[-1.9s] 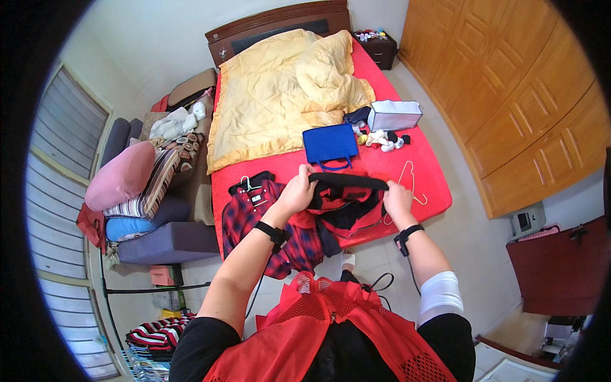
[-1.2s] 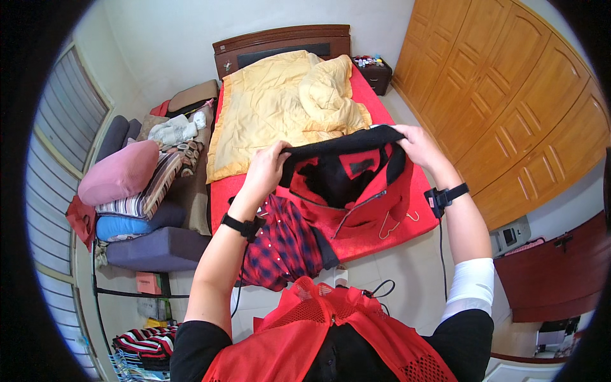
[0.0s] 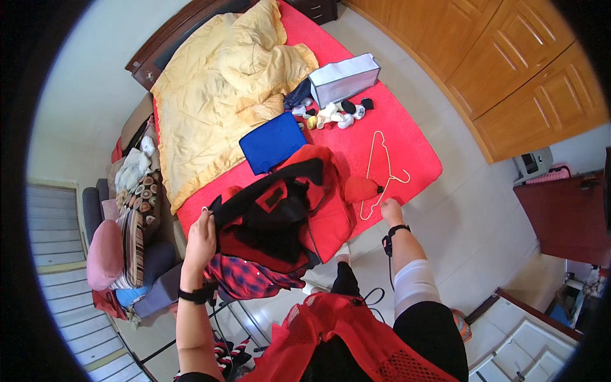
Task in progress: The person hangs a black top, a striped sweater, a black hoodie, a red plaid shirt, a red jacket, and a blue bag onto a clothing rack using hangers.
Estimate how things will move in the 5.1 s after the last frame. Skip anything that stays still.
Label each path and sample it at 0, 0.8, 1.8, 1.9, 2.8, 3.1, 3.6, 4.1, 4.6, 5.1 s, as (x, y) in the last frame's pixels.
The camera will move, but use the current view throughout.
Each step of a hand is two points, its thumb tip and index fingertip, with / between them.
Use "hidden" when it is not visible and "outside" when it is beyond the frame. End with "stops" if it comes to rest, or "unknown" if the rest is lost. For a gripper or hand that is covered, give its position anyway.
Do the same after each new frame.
red jacket with black collar: (291, 210) (294, 205) (270, 248) (267, 251) (276, 261) (296, 254) (290, 256) (298, 244) (299, 244) (304, 246)
pale green hanger: (382, 175) (390, 179) (350, 188) (328, 202) (321, 179) (334, 175) (311, 196) (291, 200) (289, 201) (300, 154)
left hand: (211, 218)/(211, 216) (217, 227)/(211, 228) (217, 220)/(211, 217) (216, 222)/(211, 218) (252, 236)/(251, 226) (254, 252)/(248, 232) (223, 238)/(227, 226) (214, 237)/(216, 227) (213, 244)/(215, 233) (210, 232)/(208, 221)
right hand: (379, 202)/(382, 203) (392, 206)/(394, 207) (353, 235)/(348, 233) (320, 247)/(320, 246) (282, 217)/(281, 218) (298, 211)/(292, 213) (319, 227)/(315, 216) (339, 227)/(345, 207) (340, 200)/(342, 193) (396, 165)/(394, 160)

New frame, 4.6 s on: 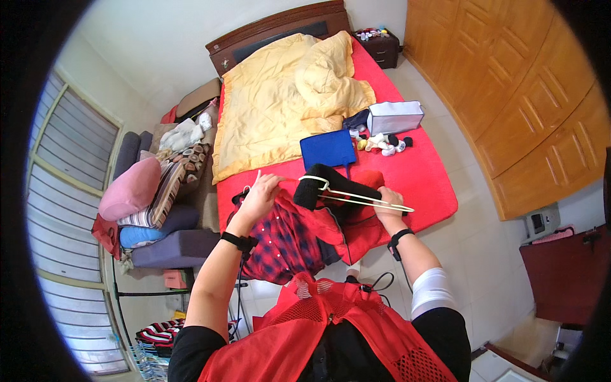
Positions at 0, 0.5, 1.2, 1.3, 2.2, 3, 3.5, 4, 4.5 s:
red jacket with black collar: (342, 215) (355, 202) (355, 194) (349, 193) (326, 190) (307, 187) (287, 194) (259, 215) (213, 254)
pale green hanger: (334, 193) (348, 164) (354, 139) (347, 137) (325, 131) (301, 131) (282, 133) (255, 153) (185, 192)
left hand: (278, 188)/(284, 181) (285, 174)/(288, 166) (299, 164)/(286, 170) (296, 163)/(283, 170) (273, 154)/(268, 153) (249, 149)/(242, 149) (232, 167)/(223, 150) (204, 179)/(196, 175) (153, 232)/(147, 223)
right hand: (378, 196)/(380, 191) (427, 159)/(426, 158) (425, 129)/(414, 124) (415, 128)/(406, 123) (360, 136)/(362, 123) (364, 139)/(367, 134) (355, 137)/(363, 138) (332, 162)/(337, 159) (263, 180)/(276, 179)

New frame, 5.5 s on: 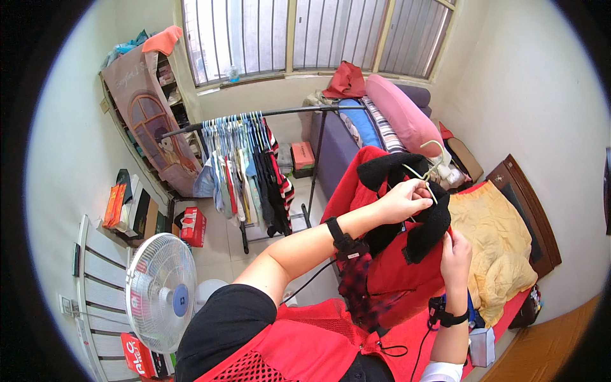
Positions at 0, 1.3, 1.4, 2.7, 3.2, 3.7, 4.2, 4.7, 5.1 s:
red jacket with black collar: (391, 234) (315, 181) (315, 181) (285, 173) (289, 178) stops
pale green hanger: (425, 179) (302, 123) (301, 123) (268, 135) (278, 126) stops
left hand: (428, 204)/(430, 191) (308, 137)/(304, 132) (307, 137)/(303, 132) (274, 145)/(266, 142) (286, 147)/(283, 137) (337, 194)/(341, 187) (385, 232)/(388, 227) (399, 255)/(399, 250) (404, 261)/(405, 256)
right hand: (447, 232)/(447, 238) (318, 159)/(324, 158) (317, 159)/(322, 158) (278, 173)/(282, 168) (288, 185)/(290, 177) (370, 238)/(374, 239) (425, 308)/(425, 311) (426, 306)/(424, 306) (420, 281)/(419, 280)

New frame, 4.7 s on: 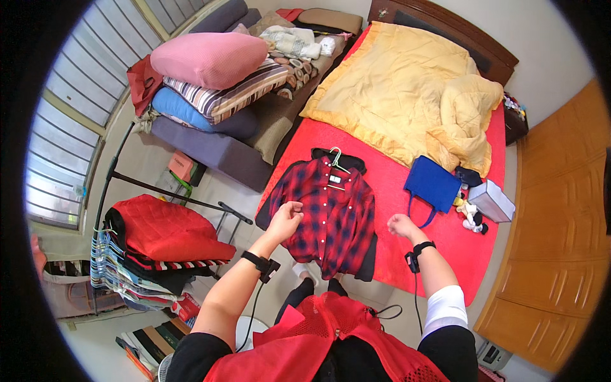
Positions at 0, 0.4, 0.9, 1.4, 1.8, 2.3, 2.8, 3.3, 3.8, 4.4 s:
red plaid shirt on hanger: (325, 215) (325, 215) (323, 213) (322, 215) (324, 218) (312, 230) (293, 252) (252, 256) (218, 242) (189, 226)
black garment on hanger: (342, 159) (342, 159) (342, 159) (336, 159) (333, 165) (314, 188) (275, 215) (222, 214) (200, 206) (192, 206)
left hand: (301, 214)/(299, 205) (325, 196)/(323, 189) (340, 195)/(338, 187) (339, 197)/(336, 188) (338, 190)/(333, 183) (318, 209)/(317, 210) (275, 237)/(274, 236) (225, 241)/(225, 242) (175, 223)/(175, 218) (139, 210)/(139, 205)
right hand: (389, 223)/(387, 225) (365, 195)/(363, 193) (350, 175)/(346, 171) (344, 173)/(346, 174) (341, 184)/(343, 184) (324, 214)/(324, 211) (282, 241)/(280, 240) (230, 248)/(227, 247) (180, 230)/(178, 228) (145, 210)/(143, 209)

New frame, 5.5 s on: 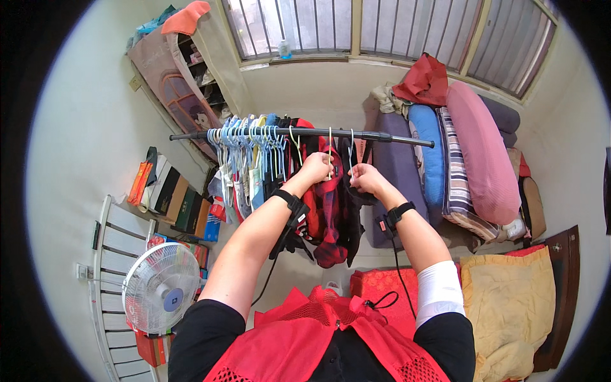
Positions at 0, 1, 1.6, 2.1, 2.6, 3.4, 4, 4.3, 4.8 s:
left hand: (333, 167)/(334, 161) (320, 175)/(316, 165) (377, 283)/(380, 276) (410, 364)/(414, 358) outside (392, 375)/(394, 368) (400, 381)/(399, 380) outside outside
right hand: (350, 184)/(349, 175) (360, 198)/(360, 189) (404, 319)/(406, 313) outside outside outside/(402, 381) outside outside outside

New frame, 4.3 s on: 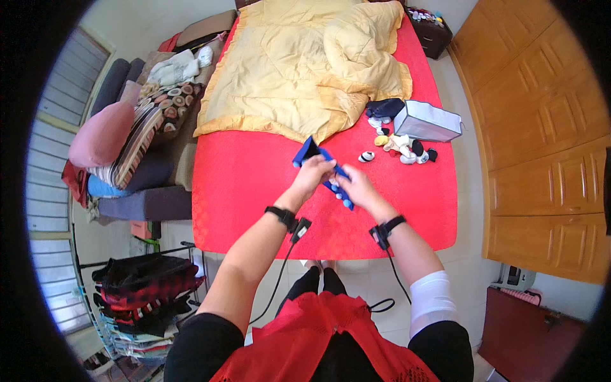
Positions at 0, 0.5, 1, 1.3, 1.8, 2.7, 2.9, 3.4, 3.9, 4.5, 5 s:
blue tote bag: (323, 172) (349, 176) (302, 252) (248, 259) (190, 328) outside outside outside outside outside (142, 380)
left hand: (334, 162)/(334, 163) (329, 175)/(337, 174) (271, 238)/(276, 242) (217, 281)/(226, 284) (177, 335)/(185, 337) (163, 380)/(166, 379) outside outside outside (125, 373)/(131, 376) (122, 364)/(126, 365)
right hand: (337, 177)/(337, 175) (333, 179)/(325, 183) (274, 241)/(272, 248) (226, 280)/(228, 286) (188, 338)/(193, 340) outside outside outside outside (131, 377)/(134, 380) (125, 367)/(128, 371)

